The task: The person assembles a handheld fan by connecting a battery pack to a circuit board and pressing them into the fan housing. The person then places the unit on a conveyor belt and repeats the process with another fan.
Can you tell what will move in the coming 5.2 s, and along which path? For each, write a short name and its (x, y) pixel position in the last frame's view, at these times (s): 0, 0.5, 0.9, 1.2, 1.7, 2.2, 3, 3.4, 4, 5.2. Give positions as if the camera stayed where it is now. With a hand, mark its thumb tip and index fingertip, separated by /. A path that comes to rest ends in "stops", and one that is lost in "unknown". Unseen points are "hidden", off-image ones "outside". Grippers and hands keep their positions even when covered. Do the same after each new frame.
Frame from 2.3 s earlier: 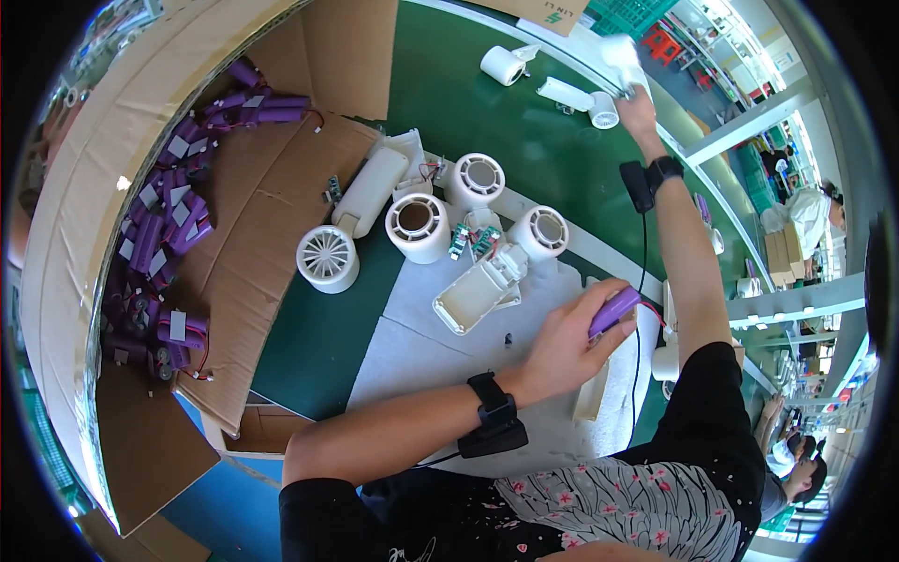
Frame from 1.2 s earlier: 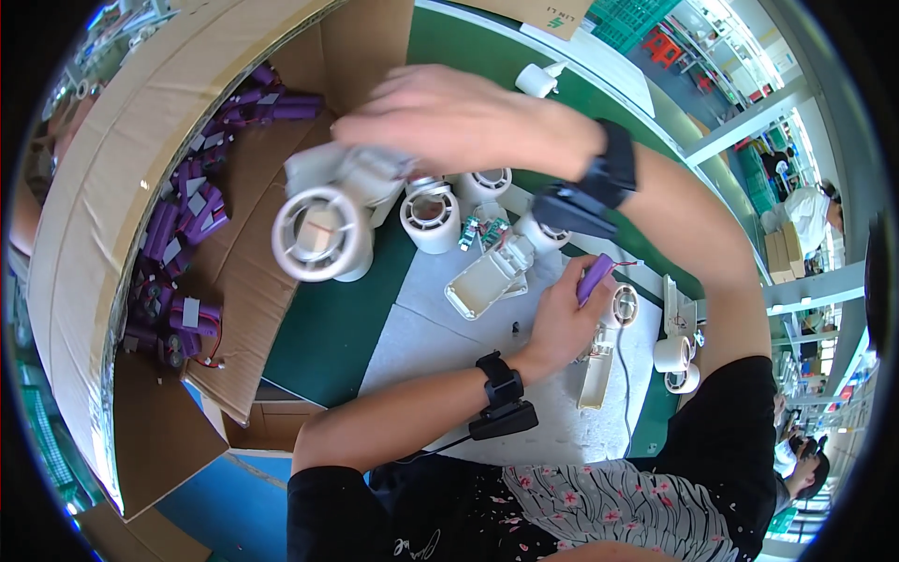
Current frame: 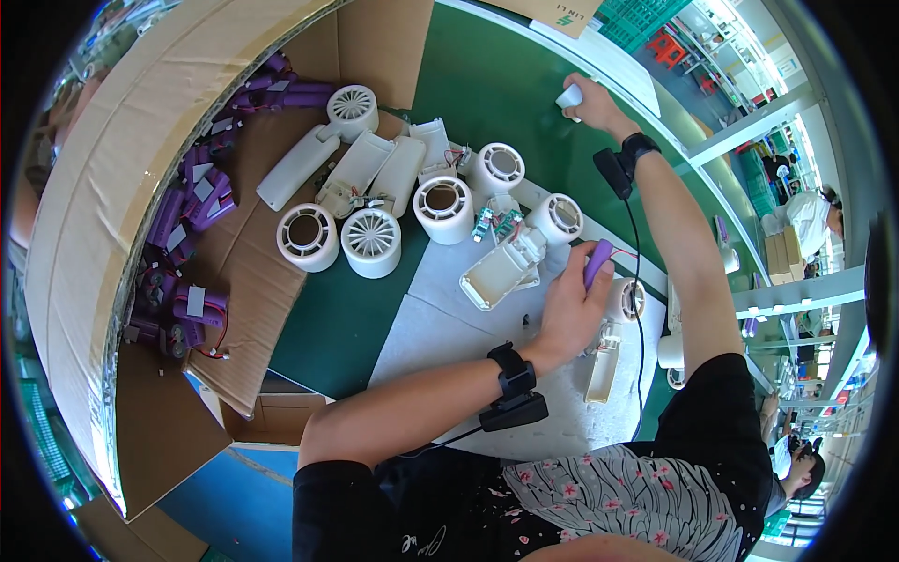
purple battery pack: (597, 261) (600, 262) (602, 262) (611, 258) (641, 334) (621, 357) (611, 357) (610, 358) hidden (618, 363)
white folding handheld fan: (570, 98) (465, 217) (401, 246) (408, 265) stops
left hand: (607, 265)/(594, 250) (605, 283)/(598, 255) (611, 277)/(605, 249) (622, 277)/(610, 247) (636, 357)/(655, 318) (585, 361)/(587, 333) (567, 345)/(585, 341) (581, 354)/(598, 349) (605, 370)/(604, 356) (587, 349)/(601, 331)
right hand: (561, 110)/(564, 89) (497, 277)/(474, 234) (440, 309)/(402, 286) (763, 333)/(752, 250) (675, 324)/(659, 295) (594, 350)/(604, 339) (586, 362)/(594, 356) (595, 358)/(596, 354) (603, 343)/(615, 329) (601, 348)/(599, 340)

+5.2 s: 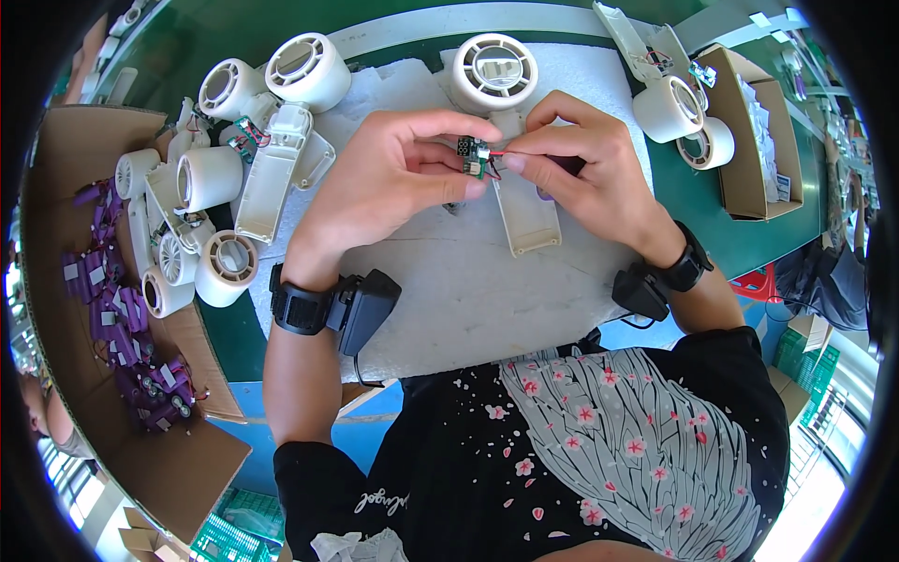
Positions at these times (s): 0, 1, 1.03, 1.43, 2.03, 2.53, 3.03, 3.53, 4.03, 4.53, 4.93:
purple battery pack: (562, 171) (563, 177) (563, 180) (556, 191) (552, 198) (551, 194) (552, 201) (558, 196) (554, 196) (561, 188) (562, 203)
small green circuit board: (475, 155) (490, 135) (494, 137) (503, 141) (511, 136) (513, 137) (508, 148) (509, 152) (509, 147) (509, 145) (506, 155)
left hand: (484, 180)/(498, 140) (480, 169)/(492, 124) (479, 169)/(493, 124) (482, 165)/(503, 115) (479, 159)/(495, 125) (483, 159)/(494, 130) (475, 168)/(491, 127) (479, 170)/(504, 131) (482, 163)/(505, 125) (480, 158)/(506, 119) (475, 155)/(512, 136)
right hand: (517, 162)/(508, 152) (513, 174)/(512, 168) (513, 175)/(511, 167) (514, 164)/(504, 118) (511, 162)/(508, 116) (509, 159)/(508, 116) (517, 159)/(519, 134) (521, 159)/(520, 139) (520, 156)/(518, 132) (523, 152)/(519, 126) (524, 154)/(537, 144)

